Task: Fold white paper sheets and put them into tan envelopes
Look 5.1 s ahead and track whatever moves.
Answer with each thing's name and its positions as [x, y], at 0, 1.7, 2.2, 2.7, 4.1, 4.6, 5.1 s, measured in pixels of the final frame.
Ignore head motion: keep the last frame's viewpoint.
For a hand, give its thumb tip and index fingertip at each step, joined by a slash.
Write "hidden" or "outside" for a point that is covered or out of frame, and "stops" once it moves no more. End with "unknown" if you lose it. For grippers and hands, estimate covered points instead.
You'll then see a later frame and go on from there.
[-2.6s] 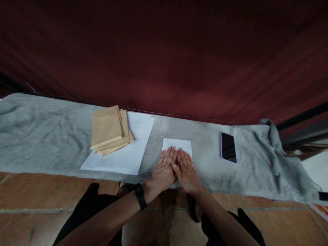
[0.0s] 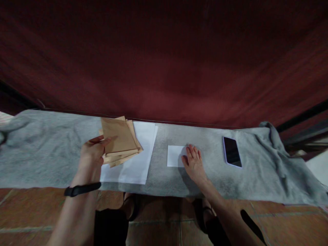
folded white paper sheet: [181, 156] [181, 156] [181, 156] [181, 156] [181, 156] [181, 156] [197, 146]
tan envelope: [118, 137] [175, 156] [176, 156] [179, 156] [181, 165] [178, 161] [174, 145]
left hand: [113, 134]/[109, 135] [178, 174]/[184, 148] [179, 172]/[186, 147] [181, 171]/[185, 146] [180, 174]/[193, 157] [178, 171]/[188, 152] [175, 157]/[172, 130]
right hand: [183, 157]/[185, 149] [189, 155]/[188, 151] [192, 156]/[191, 149] [196, 159]/[194, 153] unknown

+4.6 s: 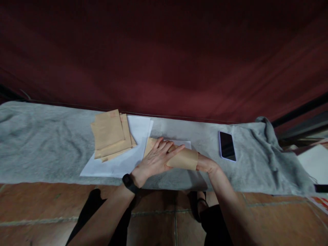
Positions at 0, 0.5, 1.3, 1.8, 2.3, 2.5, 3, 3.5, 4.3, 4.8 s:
folded white paper sheet: [179, 145] [190, 138] [205, 127] [199, 142] [195, 138] [195, 138] [195, 139] hidden hidden hidden
tan envelope: [172, 155] [168, 139] [163, 141] [161, 141] [170, 144] [171, 145] [170, 144] [173, 142] [175, 135] [177, 135]
left hand: [173, 165]/[183, 147] [170, 151]/[167, 124] [166, 152]/[166, 128] [164, 151]/[167, 128] [172, 156]/[175, 131] [173, 157]/[176, 132] [172, 157]/[176, 133] [175, 155]/[178, 134] [180, 152]/[178, 148] [181, 154]/[178, 147]

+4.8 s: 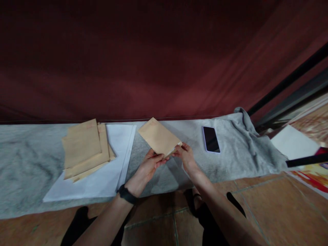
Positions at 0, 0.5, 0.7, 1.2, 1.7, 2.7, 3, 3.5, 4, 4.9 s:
tan envelope: [160, 137] [160, 137] [160, 136] [166, 143] [166, 146] stops
left hand: [165, 156]/[162, 149] [166, 157]/[162, 148] [165, 157]/[161, 148] [162, 162]/[159, 144] [160, 160]/[159, 149] [175, 174]/[177, 161] [175, 175]/[179, 165] [180, 186]/[179, 168] [180, 192]/[178, 170] [170, 191]/[175, 174]
right hand: [175, 146]/[174, 145] [174, 146]/[174, 147] [176, 146]/[175, 146] [178, 151]/[178, 148] [165, 156]/[163, 146] [159, 141]/[156, 133] [159, 138]/[157, 130] [160, 150]/[157, 143] [164, 145]/[162, 137] [166, 163]/[163, 152]

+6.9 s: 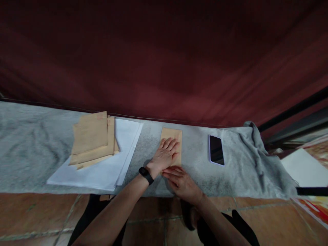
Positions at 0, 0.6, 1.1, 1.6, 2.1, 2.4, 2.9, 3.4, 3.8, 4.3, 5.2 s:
tan envelope: [171, 148] [170, 148] [169, 148] [170, 148] [170, 148] [170, 149] [170, 148] [187, 142] [175, 146] [175, 150] [174, 152]
left hand: [178, 153]/[179, 145] [171, 163]/[176, 153] [169, 169]/[174, 158] [166, 170]/[171, 161] [161, 167]/[165, 156] [160, 166]/[162, 155] [161, 167]/[157, 146] [173, 166]/[174, 158] [173, 168]/[171, 164] [167, 170]/[166, 159] [183, 200]/[186, 177]
right hand: [168, 180]/[160, 176] [170, 178]/[166, 177] [172, 175]/[168, 176] [173, 170]/[171, 171] [163, 185]/[164, 167] [167, 183]/[172, 166] [167, 176]/[173, 160] [184, 157]/[176, 156] [181, 160]/[177, 159] [171, 166]/[172, 154] [176, 144]/[178, 137]

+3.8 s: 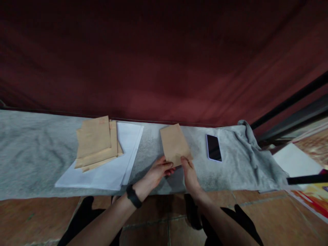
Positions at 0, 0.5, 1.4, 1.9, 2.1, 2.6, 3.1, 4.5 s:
tan envelope: [175, 145] [175, 149] stops
left hand: [175, 165]/[173, 162] [169, 169]/[167, 158] [186, 195]/[187, 174] [185, 196]/[185, 174] [184, 196]/[185, 173] [185, 197]/[186, 176] [183, 200]/[183, 183] [179, 174]/[179, 160]
right hand: [182, 157]/[177, 157] [173, 165]/[172, 154] [176, 144]/[178, 137] [171, 141]/[172, 134] [168, 144]/[168, 136] [167, 156]/[164, 148] [167, 169]/[163, 158] [181, 160]/[177, 151]

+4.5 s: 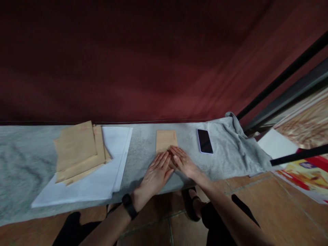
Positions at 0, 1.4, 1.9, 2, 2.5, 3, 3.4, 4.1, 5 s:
tan envelope: [167, 150] [167, 150] [167, 149] [166, 149] [167, 148] [167, 149] [167, 149] [159, 145] [164, 151]
left hand: [173, 172]/[172, 158] [174, 197]/[180, 176] [166, 189]/[177, 179] [161, 181]/[174, 179] [159, 165]/[164, 168] [167, 161]/[167, 150] [172, 162]/[170, 150] [160, 149]/[160, 144] [169, 164]/[168, 153]
right hand: [173, 158]/[169, 149] [170, 152]/[167, 141] [168, 165]/[166, 151] [168, 168]/[164, 155] [163, 186]/[160, 166] [175, 155]/[175, 146] [176, 150]/[175, 144] [180, 139]/[175, 140] [170, 143]/[169, 135]

